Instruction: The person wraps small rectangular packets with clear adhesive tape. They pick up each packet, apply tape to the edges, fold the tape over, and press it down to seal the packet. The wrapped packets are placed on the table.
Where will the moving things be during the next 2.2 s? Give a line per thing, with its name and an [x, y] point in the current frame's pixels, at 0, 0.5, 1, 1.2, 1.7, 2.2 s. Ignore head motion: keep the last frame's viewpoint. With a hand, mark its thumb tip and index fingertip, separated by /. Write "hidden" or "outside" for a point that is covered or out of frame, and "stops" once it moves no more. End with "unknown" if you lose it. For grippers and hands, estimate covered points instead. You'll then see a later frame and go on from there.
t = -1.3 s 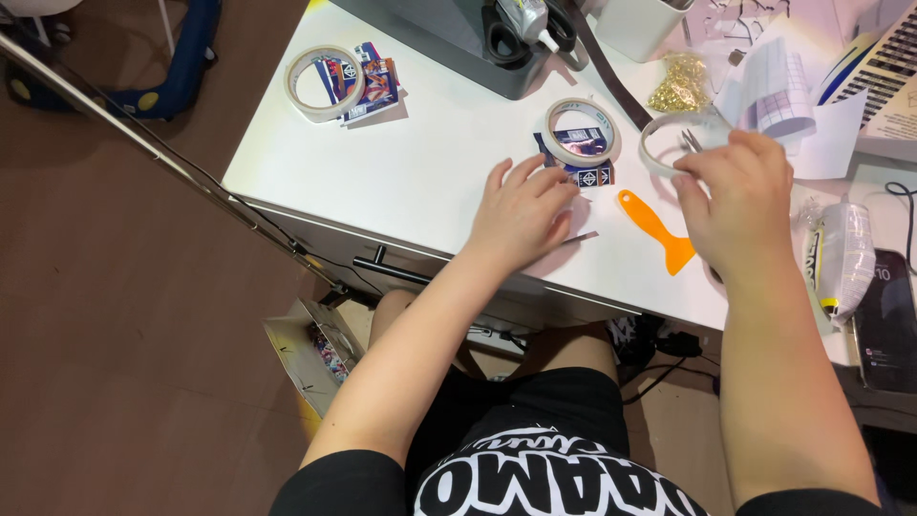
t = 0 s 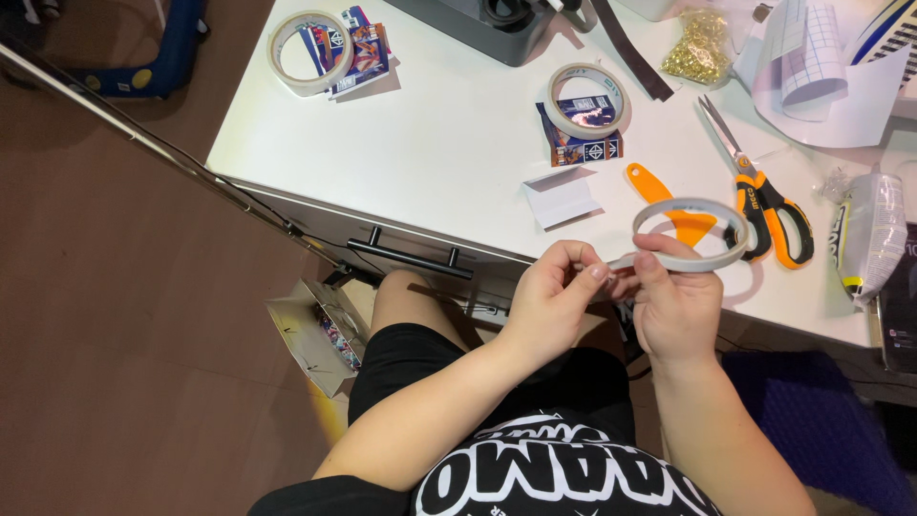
thin white tape roll: [691, 235] [735, 235] [703, 212] [652, 197] [642, 204] [631, 205]
small blue printed packet with white back: [562, 198] [568, 200] [542, 203] stops
left hand: [602, 265]/[600, 267] [547, 208]/[533, 181] [519, 216]/[539, 214] [531, 241]/[542, 222] [528, 259]/[541, 237] [518, 272]/[535, 258]
right hand: [642, 253]/[639, 236] [662, 247]/[682, 235] [630, 236]/[645, 222] [585, 229]/[599, 211] [577, 241]/[589, 223] [577, 246]/[587, 231]

